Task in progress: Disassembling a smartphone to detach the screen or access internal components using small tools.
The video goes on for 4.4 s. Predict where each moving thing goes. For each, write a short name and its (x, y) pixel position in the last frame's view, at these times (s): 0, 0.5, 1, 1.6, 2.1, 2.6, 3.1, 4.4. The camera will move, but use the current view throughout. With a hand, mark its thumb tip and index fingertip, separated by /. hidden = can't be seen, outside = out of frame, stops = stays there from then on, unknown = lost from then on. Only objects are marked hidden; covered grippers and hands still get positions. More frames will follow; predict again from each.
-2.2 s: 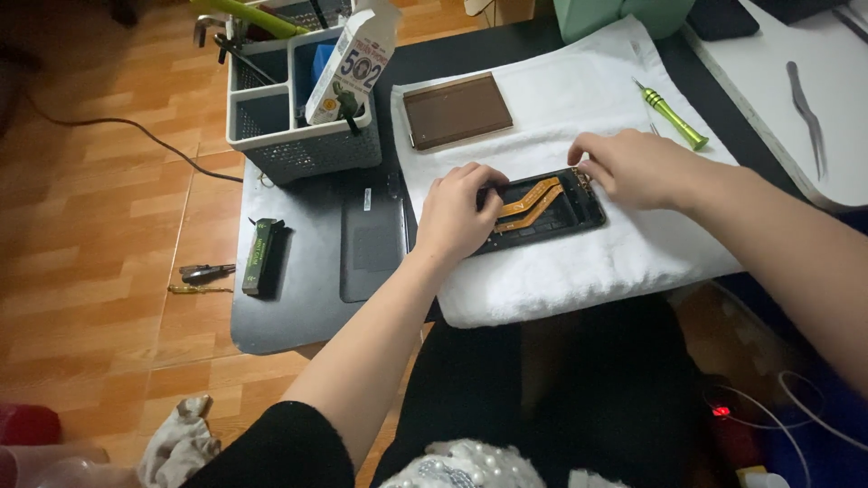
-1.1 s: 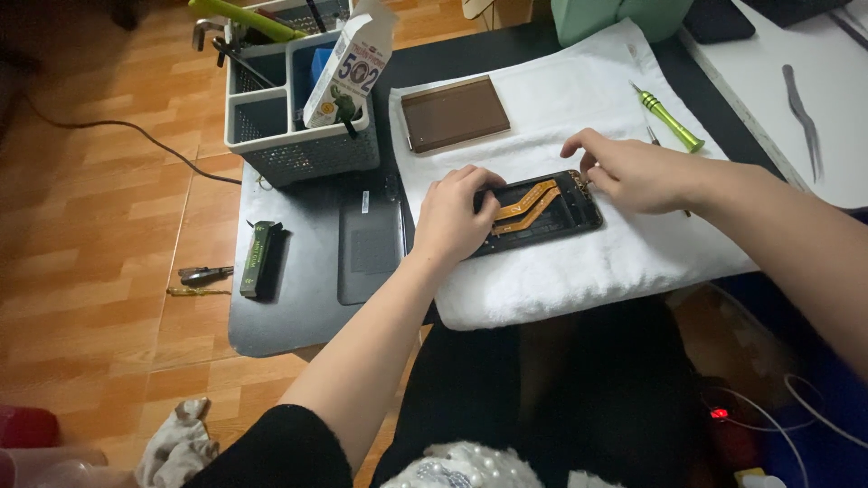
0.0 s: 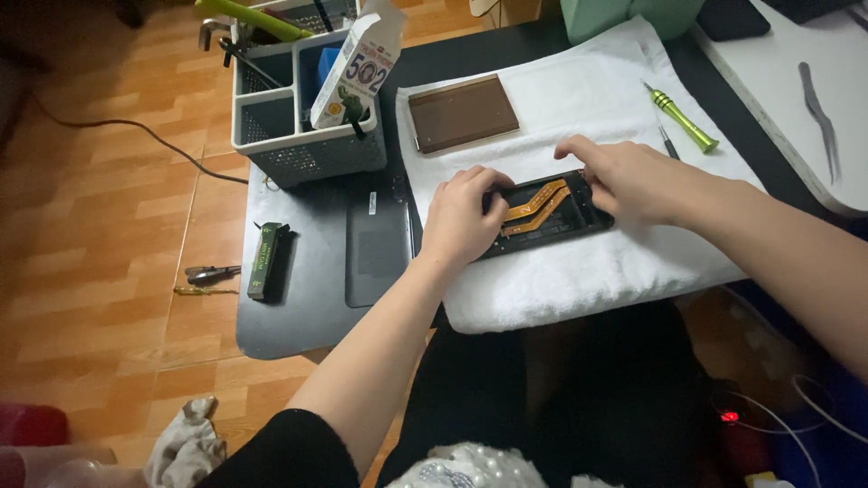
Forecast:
opened black smartphone with orange flex cables: (530, 214) (529, 212) (551, 211) (551, 211) (551, 211) (551, 211) (551, 211) (527, 212)
thin metal pry tool: hidden (595, 169) (637, 169) (626, 175) (638, 168) (654, 164) (653, 166) (587, 160)
left hand: (498, 197)/(511, 187) (497, 197)/(509, 186) (592, 179)/(591, 166) (591, 184)/(588, 176) (592, 189)/(590, 181) (507, 125)/(505, 127) (418, 122)/(415, 124) (491, 192)/(484, 163)
right hand: (600, 192)/(564, 161) (599, 187)/(573, 154) (623, 180)/(624, 164) (630, 185)/(620, 176) (635, 181)/(629, 165) (648, 167)/(663, 144) (645, 174)/(662, 143) (577, 141)/(598, 176)

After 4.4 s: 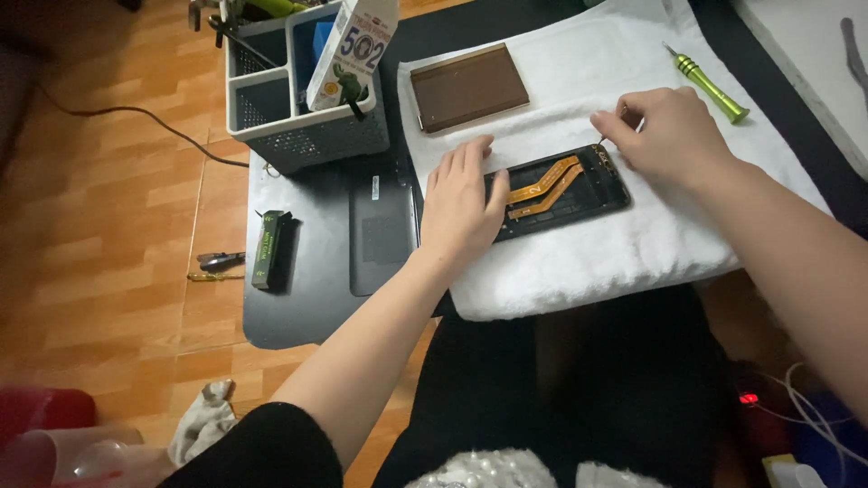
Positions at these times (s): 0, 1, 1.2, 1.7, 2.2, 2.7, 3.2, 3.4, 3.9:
left hand: (502, 173)/(494, 142) (498, 176)/(491, 143) (498, 178)/(492, 142) (501, 178)/(495, 148) (499, 180)/(491, 143) (503, 176)/(496, 152) (597, 149)/(590, 141) (592, 147)/(586, 151) (598, 156)/(594, 154)
right hand: (595, 114)/(618, 152) (590, 110)/(634, 138) (604, 124)/(611, 128) (598, 122)/(585, 119) (590, 130)/(583, 133) (594, 123)/(600, 140) (609, 126)/(609, 120) (600, 121)/(612, 137) (616, 131)/(595, 108)

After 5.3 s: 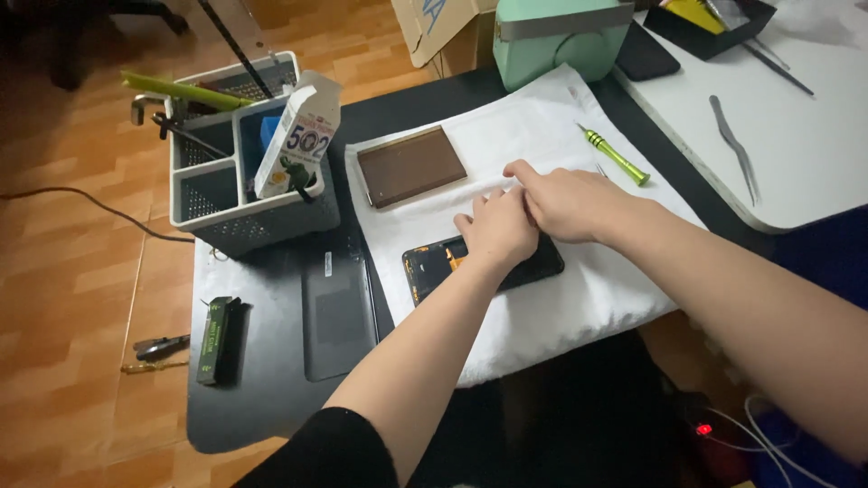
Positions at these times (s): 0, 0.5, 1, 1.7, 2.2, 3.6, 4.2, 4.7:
thin metal pry tool: hidden hidden hidden (570, 207) (570, 208) (547, 204) hidden hidden
left hand: (533, 222)/(527, 211) (523, 227)/(523, 210) (527, 226)/(525, 218) (518, 214)/(520, 202) (420, 183)/(421, 160) (442, 251)/(436, 237) stops
right hand: (531, 194)/(523, 193) (534, 194)/(516, 171) (545, 203)/(523, 163) (560, 206)/(562, 173) (561, 203)/(566, 172) (527, 200)/(544, 216) (517, 203)/(541, 220) (517, 210)/(542, 218)

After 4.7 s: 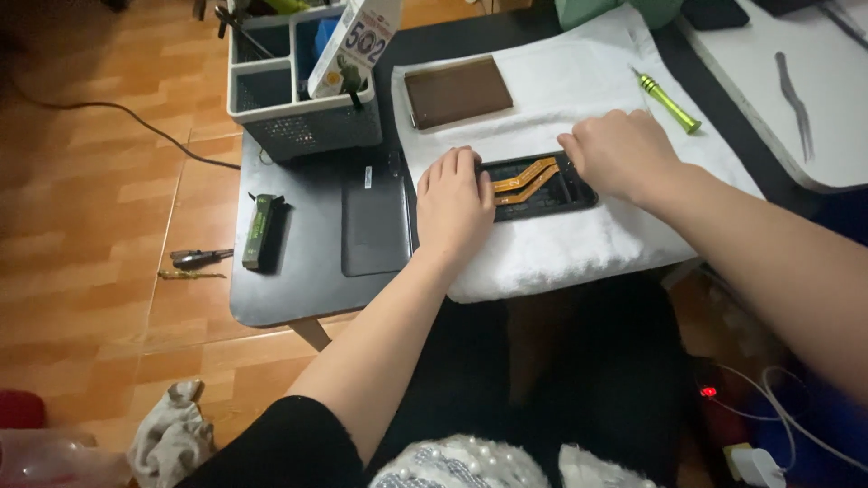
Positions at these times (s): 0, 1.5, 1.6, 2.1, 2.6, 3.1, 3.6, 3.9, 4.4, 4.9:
right hand: (562, 139)/(584, 154) (569, 142)/(596, 162) (569, 145)/(591, 163) (572, 141)/(615, 168) (580, 161)/(578, 155) (564, 141)/(556, 146) (561, 156)/(553, 141) (574, 152)/(553, 126) (565, 146)/(549, 121) (580, 170)/(558, 148)

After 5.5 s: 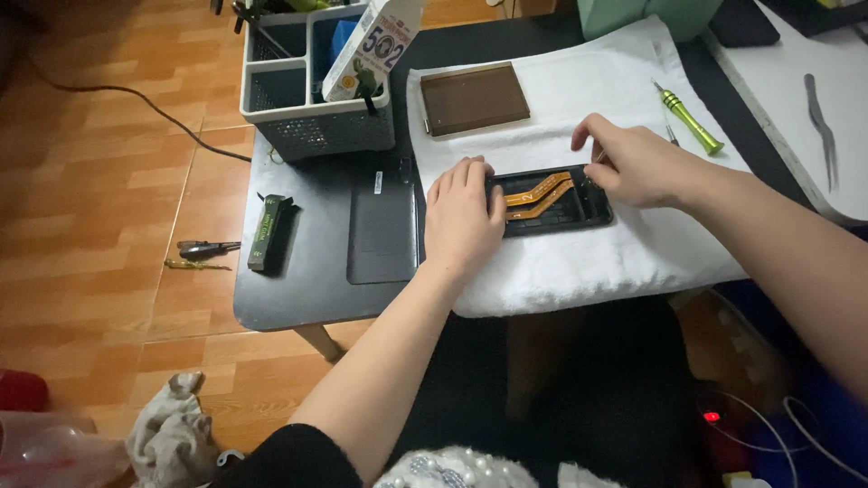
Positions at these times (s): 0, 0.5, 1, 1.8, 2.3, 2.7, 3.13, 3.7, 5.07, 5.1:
opened black smartphone with orange flex cables: (529, 202) (530, 202) (531, 202) (533, 202) (540, 201) (546, 187) (540, 190) (544, 188) stops
thin metal pry tool: (597, 161) (597, 166) (586, 177) hidden hidden hidden (623, 158) (627, 173) hidden hidden
left hand: (497, 189)/(492, 175) (497, 188)/(493, 176) (499, 189)/(494, 176) (549, 233)/(518, 172) (559, 240)/(522, 177) (561, 221)/(533, 163) (584, 168)/(589, 163) (588, 157)/(587, 154) (610, 159)/(603, 174) (611, 158)/(602, 177)
right hand: (590, 174)/(580, 153) (604, 174)/(593, 183) (584, 188)/(586, 180) (592, 193)/(588, 187) (592, 187)/(591, 180) (598, 172)/(598, 171) (600, 169)/(609, 166) (614, 178)/(613, 175) (612, 168)/(623, 172) (610, 168)/(626, 176)

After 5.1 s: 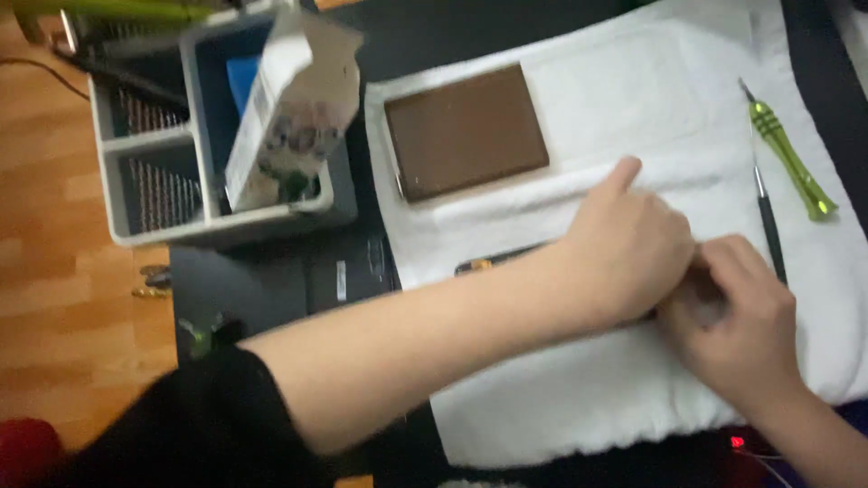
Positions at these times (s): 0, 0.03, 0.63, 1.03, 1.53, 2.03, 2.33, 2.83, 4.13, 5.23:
opened black smartphone with orange flex cables: (576, 291) (577, 289) (566, 300) (561, 290) (565, 291) (565, 290) (563, 291) (565, 304) (561, 290) (553, 294)
left hand: (667, 248)/(654, 263) (668, 249)/(653, 271) (629, 253)/(627, 244) (622, 236)/(615, 218) (610, 245)/(616, 225) (608, 246)/(615, 226) (612, 240)/(614, 224) (607, 234)/(614, 227) (618, 230)/(615, 233) (617, 233)/(611, 235)
right hand: (672, 278)/(689, 291) (668, 279)/(693, 298) (654, 286)/(666, 267) (653, 283)/(666, 253) (655, 284)/(663, 255) (656, 286)/(665, 258) (648, 286)/(665, 256) (656, 286)/(666, 264) (640, 278)/(661, 262) (641, 280)/(666, 267)

